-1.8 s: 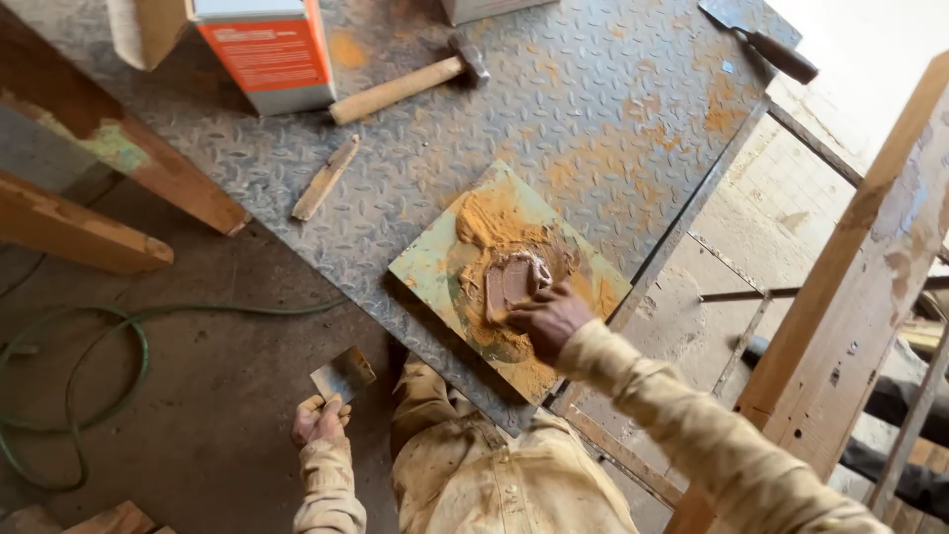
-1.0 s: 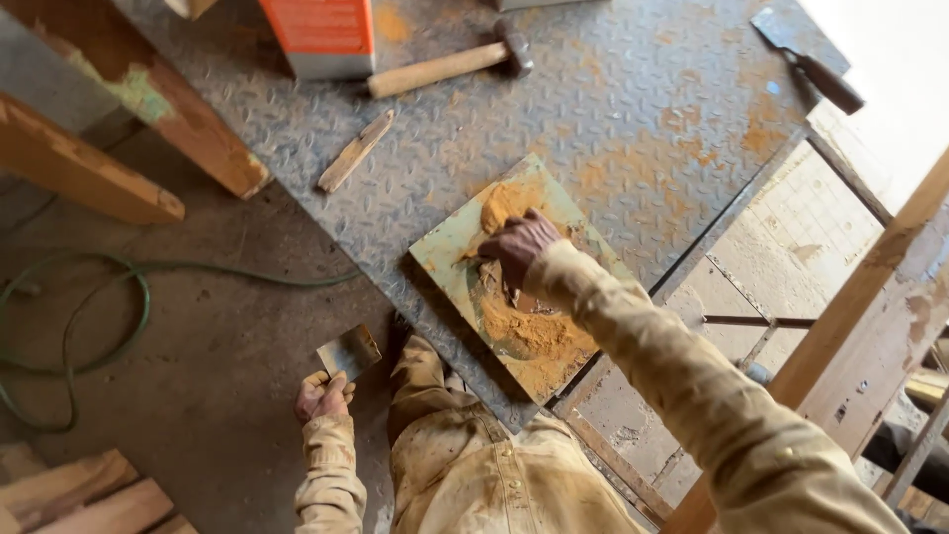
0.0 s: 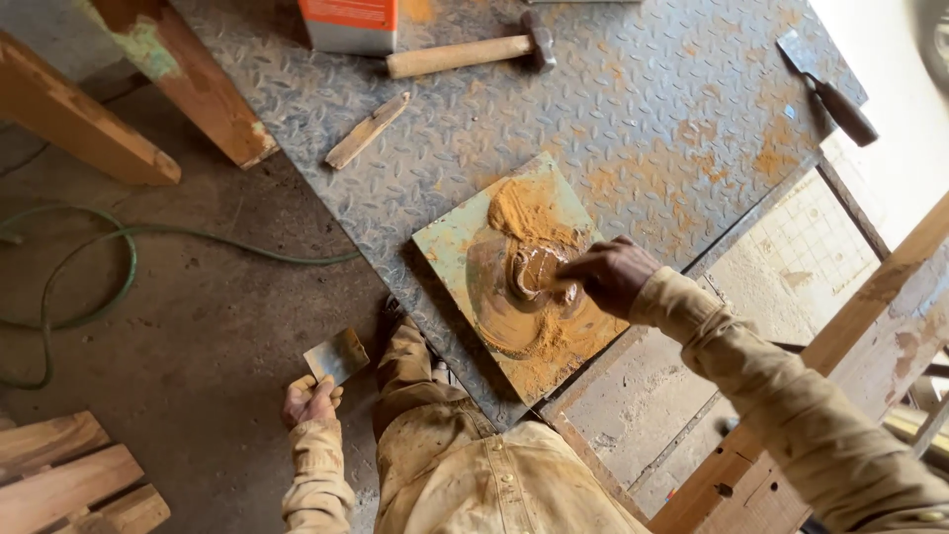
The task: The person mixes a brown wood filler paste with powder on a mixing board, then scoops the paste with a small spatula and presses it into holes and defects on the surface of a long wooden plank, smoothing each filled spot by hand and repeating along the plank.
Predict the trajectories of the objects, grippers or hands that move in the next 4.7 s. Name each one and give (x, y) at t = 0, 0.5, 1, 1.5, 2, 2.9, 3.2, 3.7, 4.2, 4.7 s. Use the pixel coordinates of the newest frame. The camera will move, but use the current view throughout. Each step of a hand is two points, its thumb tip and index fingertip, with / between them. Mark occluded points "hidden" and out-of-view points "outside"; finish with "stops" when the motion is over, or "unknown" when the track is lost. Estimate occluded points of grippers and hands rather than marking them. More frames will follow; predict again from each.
flat metal scraper blade: (337, 357) (346, 340) (319, 331) (318, 302) (323, 282) (314, 275) (313, 271) (315, 272) (316, 278) (312, 280)
paste-coated metal scraper blade: (565, 282) (532, 280) (566, 251) (533, 267) (500, 334) (574, 343) (570, 332) (548, 279) (518, 269) (514, 314)
left hand: (328, 380)/(317, 377) (336, 361)/(325, 357) (307, 352)/(295, 347) (302, 318)/(293, 312) (307, 295)/(298, 287) (298, 288)/(292, 283) (296, 282)/(292, 279) (298, 284)/(291, 277) (299, 291)/(288, 285) (295, 298)/(285, 291)
right hand: (580, 277)/(545, 292) (560, 287)/(536, 279) (588, 245)/(559, 235) (540, 272)/(536, 272) (499, 351)/(500, 316) (570, 347)/(568, 332) (567, 324)/(572, 325) (558, 293)/(548, 276) (537, 294)/(505, 269) (528, 341)/(514, 312)

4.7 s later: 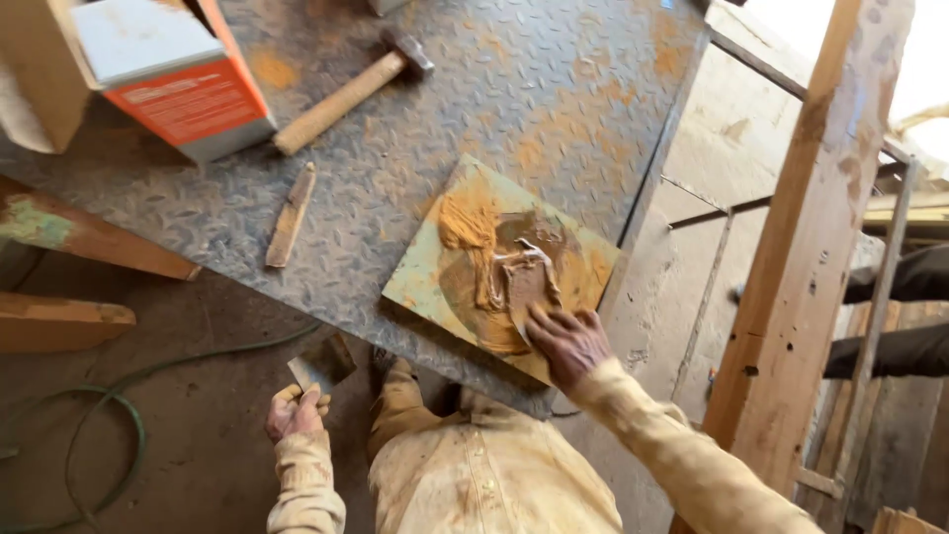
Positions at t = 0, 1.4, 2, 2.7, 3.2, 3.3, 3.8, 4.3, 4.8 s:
flat metal scraper blade: (322, 363) (316, 353) (322, 355) (322, 356) (326, 358) (327, 361) (331, 402) (353, 433) (353, 437)
paste-coated metal scraper blade: (525, 320) (604, 353) (566, 380) (565, 291) (524, 336) (530, 316) (469, 278) (485, 335) (520, 342)
left hand: (314, 388)/(302, 385) (303, 373)/(296, 369) (310, 368)/(303, 363) (310, 374)/(301, 371) (316, 377)/(305, 374) (318, 380)/(307, 377) (327, 426)/(314, 427) (356, 457)/(345, 461) (360, 461)/(349, 465)
right hand: (549, 339)/(524, 319) (604, 343)/(603, 339) (566, 365)/(566, 368) (570, 292)/(570, 287) (539, 350)/(522, 330) (550, 333)/(529, 322) (495, 281)/(481, 284) (506, 318)/(479, 341) (545, 325)/(511, 350)

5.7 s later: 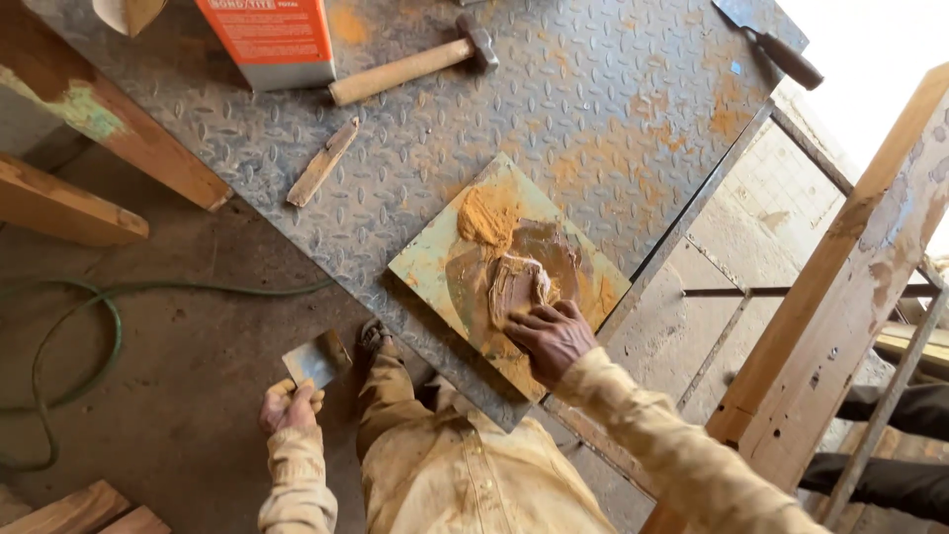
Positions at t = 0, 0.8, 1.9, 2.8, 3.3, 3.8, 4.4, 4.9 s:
flat metal scraper blade: (317, 360) (298, 329) (301, 331) (319, 363) hidden hidden (320, 377) (327, 398)
paste-coated metal scraper blade: (515, 326) (549, 313) (526, 266) (519, 271) (484, 239) (541, 305) (525, 324) (459, 287)
left hand: (309, 385)/(297, 381) (286, 348)/(278, 345) (290, 350)/(279, 347) (310, 386)/(298, 382) (347, 385)/(342, 377) unknown
right hand: (542, 330)/(494, 311) (556, 319)/(539, 305) (540, 280)/(531, 254) (541, 280)/(507, 259) (497, 286)/(487, 239) (548, 311)/(551, 302) (551, 340)/(521, 313) (477, 287)/(456, 293)

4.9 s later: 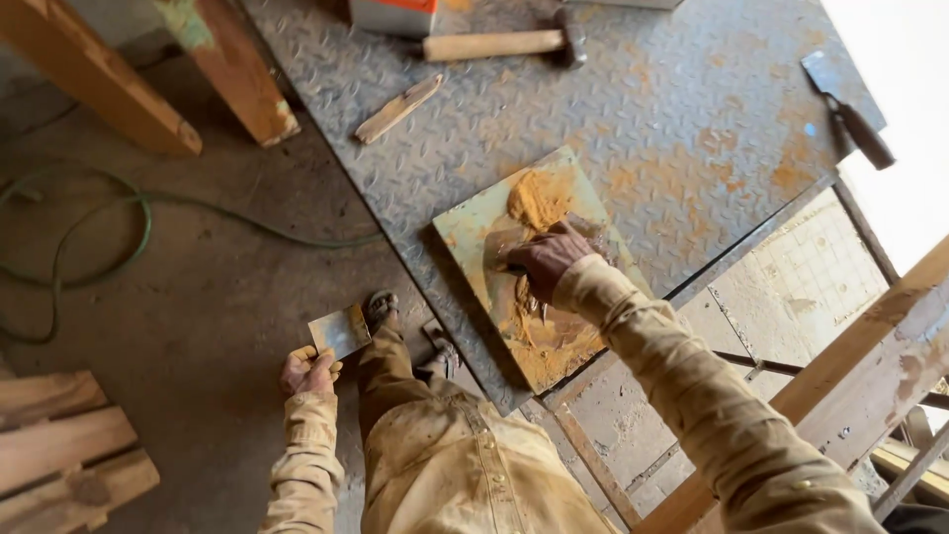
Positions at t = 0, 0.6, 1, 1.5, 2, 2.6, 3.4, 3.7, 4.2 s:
flat metal scraper blade: (340, 332) (328, 334) (327, 323) (351, 270) (351, 254) (353, 196) (441, 234) (518, 284) (527, 278)
paste-coated metal scraper blade: (509, 261) (527, 348) (606, 267) (599, 281) (595, 262) (564, 313) (567, 291) (550, 289) (550, 287)
left hand: (330, 351)/(318, 347) (319, 356)/(308, 353) (316, 345)/(304, 342) (332, 291)/(319, 270) (328, 273)/(326, 259) (329, 212)/(324, 200) (413, 243)/(411, 238) (503, 292)/(516, 276) (508, 294)/(524, 278)
right hand: (526, 267)/(504, 266) (546, 347)/(509, 350) (609, 276)/(581, 270) (605, 286)/(583, 270) (596, 254)/(579, 254) (562, 313)/(561, 319) (571, 308)/(563, 286) (563, 283)/(559, 279) (551, 285)/(545, 282)

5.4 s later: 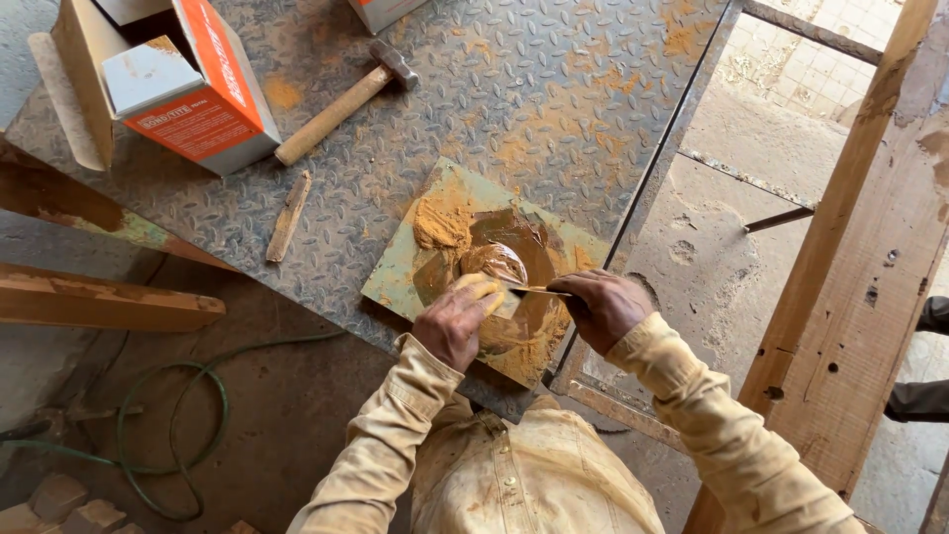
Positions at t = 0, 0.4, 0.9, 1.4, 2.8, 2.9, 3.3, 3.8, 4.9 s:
flat metal scraper blade: (498, 300) (519, 319) (478, 316) (485, 310) (497, 324) (499, 333) (454, 332) (430, 340) (392, 310)
paste-coated metal scraper blade: (540, 291) (533, 299) (524, 302) (528, 310) (539, 311) (532, 313) (564, 285) (600, 267) (564, 298)
left hand: (472, 307)/(494, 292) (491, 321)/(510, 309) (447, 332)/(464, 312) (449, 330)/(470, 304) (473, 329)/(491, 318) (476, 332)/(495, 322) (442, 345)/(450, 331) (410, 362)/(412, 345) (372, 327)/(375, 312)
right hand: (561, 295)/(549, 285) (537, 296)/(525, 295) (535, 306)/(517, 291) (541, 312)/(519, 291) (559, 315)/(543, 303) (553, 315)/(538, 305) (577, 286)/(567, 275) (608, 273)/(600, 262) (581, 298)/(566, 295)

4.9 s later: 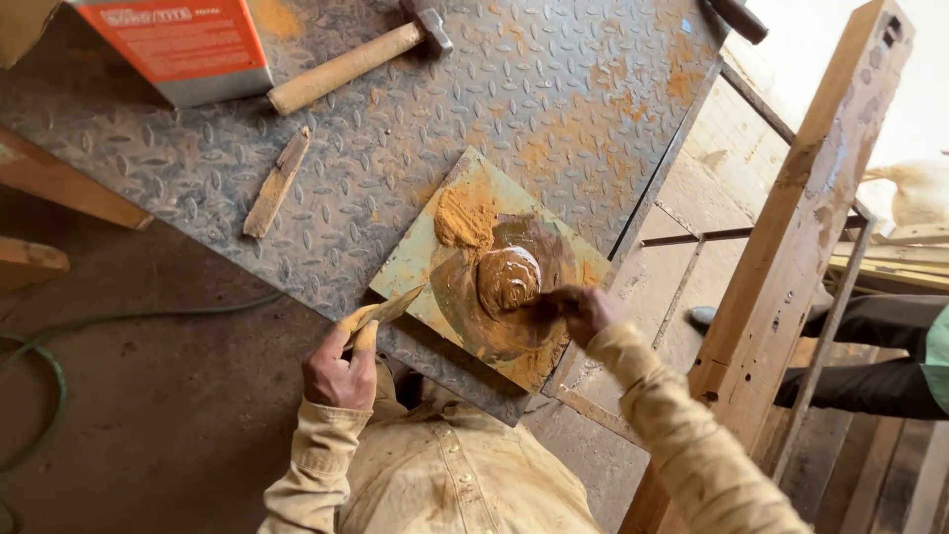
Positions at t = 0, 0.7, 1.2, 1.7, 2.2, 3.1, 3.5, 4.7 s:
flat metal scraper blade: (391, 307) (385, 290) (391, 303) (399, 313) (411, 335) (413, 357) (402, 357) (512, 358)
paste-coated metal scraper blade: (546, 307) (556, 310) (527, 280) (518, 301) (521, 298) (506, 311) (520, 369) (544, 344)
left hand: (370, 326)/(369, 308) (365, 307)/(362, 291) (371, 317)/(366, 301) (384, 330)/(377, 311) (401, 350)/(393, 338) (403, 375)/(395, 368) (395, 378)/(386, 365) (494, 373)/(509, 350)
right hand: (564, 309)/(546, 304) (557, 310)/(558, 308) (555, 292)/(541, 273) (539, 318)/(516, 296) (546, 305)/(521, 293) (526, 311)/(494, 318) (543, 387)/(524, 370) (545, 337)/(538, 334)

